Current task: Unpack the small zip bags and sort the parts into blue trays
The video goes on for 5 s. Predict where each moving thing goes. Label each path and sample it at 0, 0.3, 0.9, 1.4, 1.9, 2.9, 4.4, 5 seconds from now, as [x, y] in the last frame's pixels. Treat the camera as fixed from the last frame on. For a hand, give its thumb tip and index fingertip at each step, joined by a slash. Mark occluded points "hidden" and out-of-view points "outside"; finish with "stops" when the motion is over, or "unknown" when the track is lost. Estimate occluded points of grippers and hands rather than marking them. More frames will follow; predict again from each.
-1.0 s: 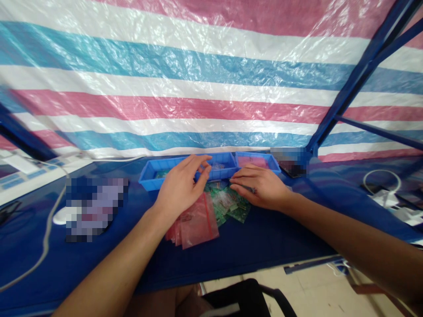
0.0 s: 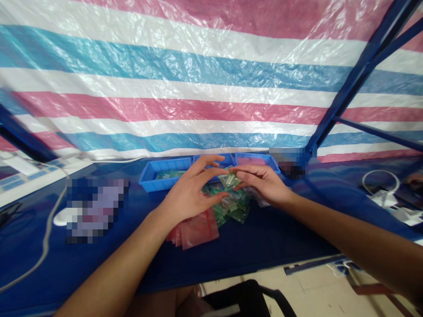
small green zip bag: [229, 180] [226, 175] [224, 173] [224, 172] [223, 175] [225, 171] hidden hidden
left hand: [227, 191]/[231, 176] [221, 181]/[225, 176] [223, 179]/[221, 164] [220, 177]/[222, 172] [220, 175]/[217, 157] [220, 176]/[219, 155] [187, 160]/[185, 168] [227, 190]/[228, 177]
right hand: [238, 177]/[231, 172] [240, 174]/[229, 175] [238, 182]/[230, 178] [243, 171]/[231, 169] [238, 182]/[228, 176] [237, 183]/[228, 180] [233, 202]/[226, 196] [236, 184]/[233, 177]

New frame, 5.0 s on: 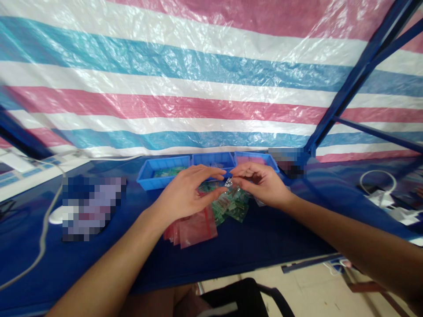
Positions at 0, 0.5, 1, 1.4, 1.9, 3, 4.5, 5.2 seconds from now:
small clear zip bag: [229, 182] [226, 178] [226, 183] [221, 178] [225, 183] [229, 177] [226, 172] [200, 161]
left hand: [225, 189]/[227, 176] [226, 184]/[225, 163] [227, 191]/[232, 166] [223, 184]/[230, 158] [234, 195]/[234, 174] [229, 182]/[222, 191] [227, 185]/[230, 173] [196, 160]/[197, 154]
right hand: [235, 183]/[232, 176] [233, 187]/[230, 177] [232, 189]/[228, 180] [235, 186]/[226, 167] [234, 186]/[230, 184] [235, 182]/[230, 179] [237, 173]/[234, 168] [233, 177]/[229, 175]

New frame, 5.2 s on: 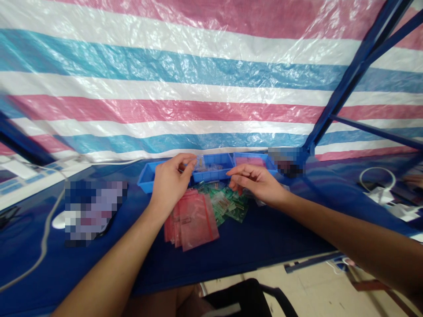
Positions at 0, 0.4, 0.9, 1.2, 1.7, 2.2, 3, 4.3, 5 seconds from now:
small green zip bag: hidden hidden [236, 194] [233, 183] [229, 180] [226, 181] [226, 180] [227, 175] [230, 178]
left hand: [196, 162]/[196, 157] [198, 163]/[200, 164] [202, 165]/[202, 169] [218, 179]/[219, 170] [225, 186]/[225, 168] [228, 193]/[230, 170] [230, 196]/[232, 169] [222, 180]/[224, 173] [227, 188]/[230, 177]
right hand: [232, 178]/[228, 177] [230, 185]/[228, 183] [236, 201]/[234, 198] [239, 182]/[235, 180] [231, 187]/[230, 175] [232, 184]/[232, 168] [232, 181]/[230, 168] [239, 167]/[238, 176] [237, 172]/[232, 168]

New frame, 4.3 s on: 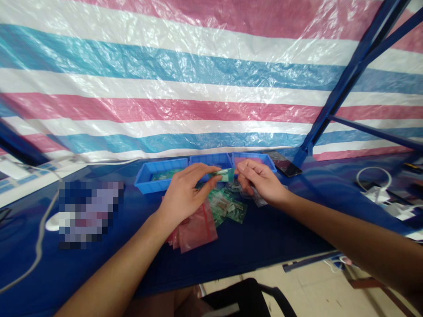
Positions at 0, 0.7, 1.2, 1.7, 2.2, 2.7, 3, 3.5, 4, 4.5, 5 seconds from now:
small green zip bag: [226, 175] [229, 178] [226, 173] [220, 172] [229, 175] [221, 171] [226, 177] [226, 174] [213, 168] hidden hidden
left hand: [221, 180]/[223, 173] [226, 188]/[229, 177] [221, 178]/[222, 168] [226, 182]/[228, 175] [226, 180]/[224, 165] [220, 177]/[220, 173] [223, 181]/[223, 173] [219, 180]/[224, 178] [213, 174]/[216, 168] [162, 163]/[167, 166] [184, 168]/[192, 167]
right hand: [238, 167]/[237, 176] [236, 172]/[231, 168] [232, 180]/[236, 184] [231, 186]/[225, 178] [231, 183]/[234, 177] [235, 174]/[232, 171] [230, 186]/[230, 177] [236, 177]/[230, 176] [235, 182]/[226, 183] [234, 180]/[227, 181] [228, 200]/[216, 196]

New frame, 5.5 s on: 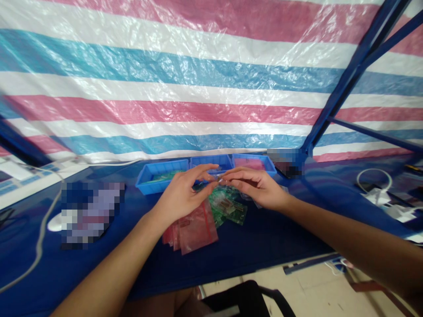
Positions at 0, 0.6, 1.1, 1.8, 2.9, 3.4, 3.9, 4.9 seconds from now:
small clear zip bag: [221, 180] [220, 183] [220, 184] [220, 182] [228, 182] [226, 188] [231, 181] hidden
left hand: [217, 185]/[219, 168] [214, 183]/[219, 168] [212, 186]/[218, 170] [217, 185]/[219, 169] [225, 190]/[226, 174] [223, 187]/[222, 168] [227, 194]/[232, 171] [200, 168]/[199, 161]
right hand: [234, 184]/[223, 183] [234, 190]/[223, 184] [234, 193]/[222, 186] [232, 197]/[220, 185] [230, 190]/[234, 193] [230, 203]/[224, 182] [232, 182]/[233, 183] [232, 178]/[232, 192]

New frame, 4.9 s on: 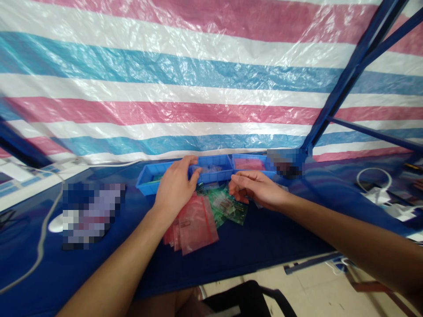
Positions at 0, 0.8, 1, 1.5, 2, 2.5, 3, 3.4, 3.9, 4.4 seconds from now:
small clear zip bag: hidden [216, 188] [216, 188] [214, 176] [224, 181] [225, 185] stops
left hand: [200, 169]/[199, 161] [210, 192]/[212, 198] [212, 193]/[213, 199] [217, 183]/[219, 178] [222, 192]/[218, 180] [224, 191]/[225, 169] [224, 193]/[226, 179] [218, 196]/[225, 181] [227, 191]/[226, 174] [228, 194]/[232, 179]
right hand: [232, 178]/[232, 192] [229, 195]/[225, 194] [229, 193]/[225, 193] [231, 186]/[227, 178] [228, 191]/[230, 180] [230, 189]/[231, 181] [229, 191]/[229, 182] [227, 194]/[227, 184] [230, 190]/[226, 177] [231, 184]/[231, 176]

